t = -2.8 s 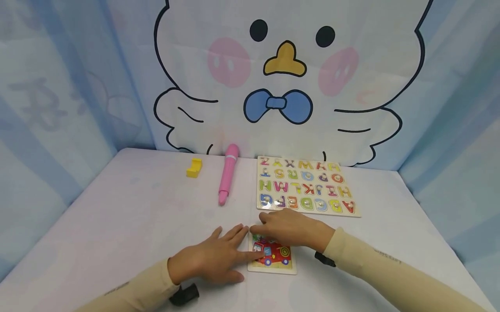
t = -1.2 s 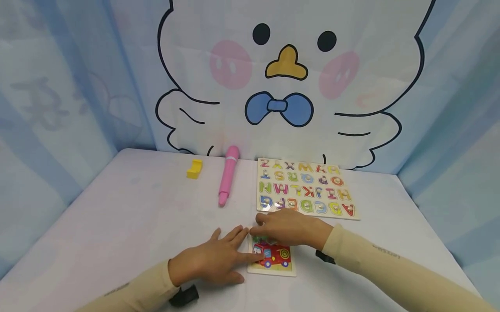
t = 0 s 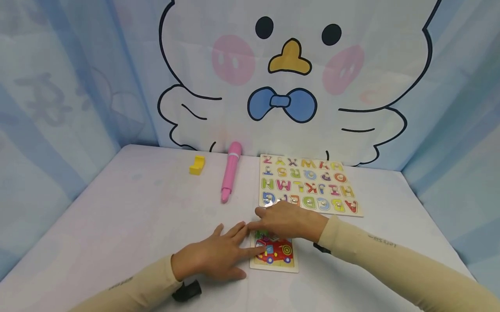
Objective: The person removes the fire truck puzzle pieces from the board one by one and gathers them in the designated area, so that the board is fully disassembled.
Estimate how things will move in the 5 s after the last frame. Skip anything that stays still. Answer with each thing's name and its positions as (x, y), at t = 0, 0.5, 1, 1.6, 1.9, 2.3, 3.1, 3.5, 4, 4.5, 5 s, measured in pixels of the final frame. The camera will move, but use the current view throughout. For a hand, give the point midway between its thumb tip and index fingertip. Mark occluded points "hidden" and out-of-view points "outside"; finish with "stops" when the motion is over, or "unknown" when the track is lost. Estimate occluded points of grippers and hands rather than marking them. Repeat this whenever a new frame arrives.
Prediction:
puzzle piece with green tree and sky: (260, 234) (261, 233) (267, 229) (303, 232) (301, 229) stops
right hand: (260, 232) (258, 235) (265, 224) (303, 227) (300, 224) (300, 225) (297, 229) (293, 227) (272, 237) stops

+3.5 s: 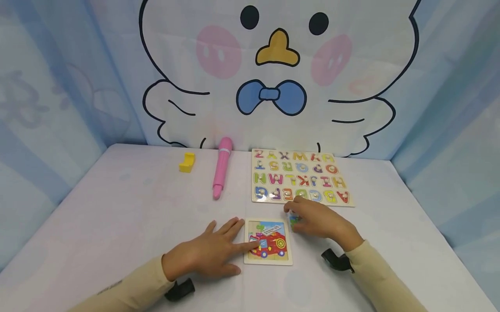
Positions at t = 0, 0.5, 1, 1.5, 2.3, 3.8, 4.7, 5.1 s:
puzzle piece with bush and ladder base: (263, 228) (263, 228) (264, 227) (264, 227) (268, 225) (311, 221) (310, 222) hidden
right hand: (286, 222) (265, 232) (265, 230) (263, 229) (265, 227) (313, 218) (309, 219) (286, 222)

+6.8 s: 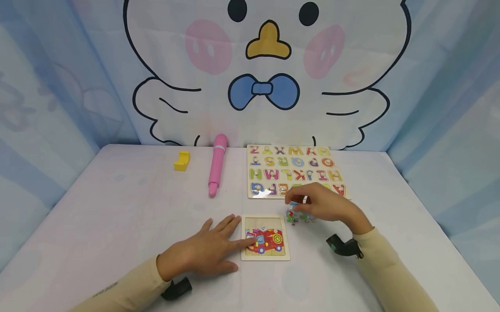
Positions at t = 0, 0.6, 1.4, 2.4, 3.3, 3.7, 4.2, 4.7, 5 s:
puzzle piece with blue sky and ladder tip: (293, 206) (327, 215) stops
right hand: (290, 207) (329, 214) (326, 214) (260, 233) stops

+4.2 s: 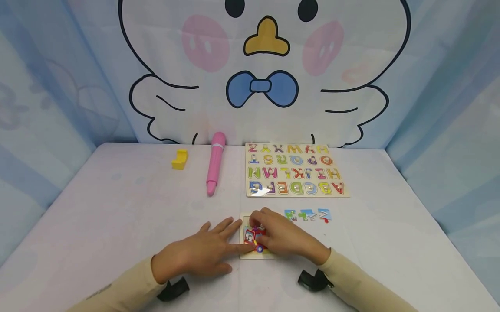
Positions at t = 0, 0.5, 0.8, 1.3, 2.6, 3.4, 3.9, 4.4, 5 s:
puzzle piece with truck windshield: (251, 235) (254, 233) (254, 233) (276, 222) (295, 233) hidden hidden hidden (295, 231)
red puzzle piece with blue window: (262, 236) (262, 236) (262, 236) (262, 236) (262, 236) (262, 236) (263, 235) (265, 232) (291, 212)
right hand: (256, 233) (257, 232) (257, 232) (281, 219) (295, 227) (265, 228) (263, 231) (266, 228) (293, 211)

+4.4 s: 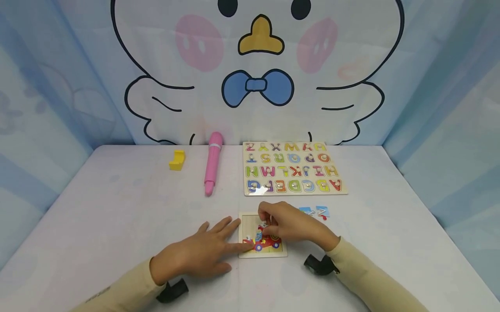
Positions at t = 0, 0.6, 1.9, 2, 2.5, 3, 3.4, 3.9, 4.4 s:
red puzzle piece with blue window: (263, 231) (288, 211) (312, 230) (312, 230) (311, 232) hidden hidden hidden hidden
right hand: (264, 227) (291, 209) (308, 225) (307, 226) (307, 227) (285, 222) (273, 229) stops

